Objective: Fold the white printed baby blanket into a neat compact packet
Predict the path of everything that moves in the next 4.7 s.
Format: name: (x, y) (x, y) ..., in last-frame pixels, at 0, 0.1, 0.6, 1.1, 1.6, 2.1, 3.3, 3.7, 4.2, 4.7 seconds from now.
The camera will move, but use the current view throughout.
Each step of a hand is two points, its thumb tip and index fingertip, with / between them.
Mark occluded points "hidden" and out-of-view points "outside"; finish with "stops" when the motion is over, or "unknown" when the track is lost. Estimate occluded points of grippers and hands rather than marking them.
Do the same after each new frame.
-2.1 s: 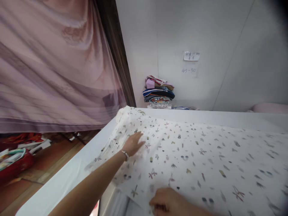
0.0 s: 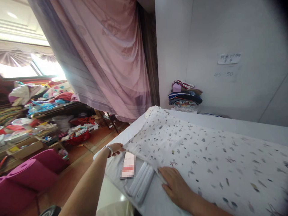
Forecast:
white printed baby blanket: (207, 159) (209, 160) (214, 162) (194, 159) (165, 143) (161, 140) (163, 145) (163, 145) (162, 140) (164, 144)
left hand: (127, 151)/(124, 149) (128, 148)/(124, 148) (128, 142)/(125, 141) (127, 145)/(126, 144) (125, 145)/(123, 149) (124, 146)/(123, 150) (126, 146)/(124, 150) (125, 146)/(124, 150) (119, 138)/(122, 138) (122, 142)/(121, 145)
right hand: (165, 186)/(158, 171) (165, 182)/(158, 171) (166, 171)/(162, 170) unknown

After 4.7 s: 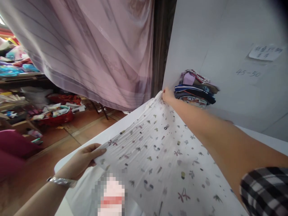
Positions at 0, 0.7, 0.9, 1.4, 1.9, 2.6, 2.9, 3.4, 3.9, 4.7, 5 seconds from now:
white printed baby blanket: (173, 159) (185, 167) (201, 178) (218, 192) outside outside outside outside (225, 180) (221, 176) (223, 177)
left hand: (108, 150)/(106, 152) (112, 152)/(111, 150) (111, 151)/(110, 148) (109, 147)/(109, 148) (153, 181)/(151, 175) outside/(137, 199) outside/(151, 190) (186, 196)/(177, 174) (204, 132)/(203, 130) (198, 127)/(198, 128) (196, 130)/(198, 130)
right hand: (164, 94)/(162, 93) (163, 113)/(160, 106) (177, 143)/(172, 134) (200, 140)/(198, 133) outside outside outside outside (245, 147)/(236, 144) (238, 143)/(232, 143) (237, 147)/(233, 148)

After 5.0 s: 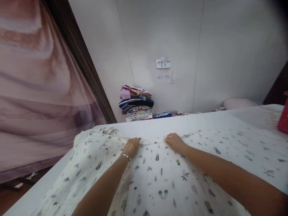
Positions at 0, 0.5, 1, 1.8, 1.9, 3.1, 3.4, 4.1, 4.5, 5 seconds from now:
white printed baby blanket: (166, 177) (167, 179) (167, 178) (166, 176) (166, 174) (167, 178) (168, 170) (168, 174) (170, 179) (196, 212)
left hand: (137, 144)/(140, 142) (138, 141)/(138, 144) (140, 139)/(141, 140) (139, 135)/(138, 135) (138, 135)/(139, 134) (137, 138)/(140, 139) (137, 138)/(139, 139) (139, 136)/(139, 136) (145, 142)/(146, 135) (147, 166)/(144, 155)
right hand: (168, 141)/(167, 143) (170, 138)/(171, 140) (170, 136)/(170, 137) (171, 130)/(173, 132) (171, 128)/(172, 129) unknown

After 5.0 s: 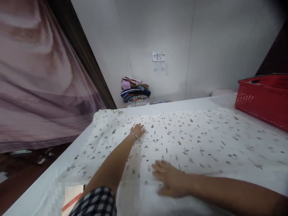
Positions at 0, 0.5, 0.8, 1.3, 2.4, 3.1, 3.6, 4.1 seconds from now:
white printed baby blanket: (171, 144) (173, 144) (172, 145) (165, 140) (147, 142) (147, 143) (147, 141) (146, 143)
left hand: (145, 130)/(143, 126) (137, 134)/(135, 129) (136, 133)/(134, 129) (125, 133)/(123, 128) (125, 137)/(124, 132) (125, 137)/(124, 132) (124, 137)/(123, 132) (116, 143)/(115, 137)
right hand: (161, 196)/(152, 176) (127, 211)/(129, 200) (125, 198)/(126, 185) unknown

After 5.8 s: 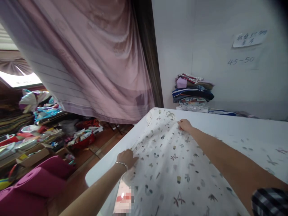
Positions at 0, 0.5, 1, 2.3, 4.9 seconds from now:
white printed baby blanket: (191, 174) (190, 165) (192, 165) (247, 195) (278, 190)
left hand: (139, 156)/(134, 155) (151, 135)/(151, 132) (151, 122)/(149, 122) unknown
right hand: (178, 123)/(178, 125) (178, 122)/(177, 125) (175, 124)/(175, 123) outside outside

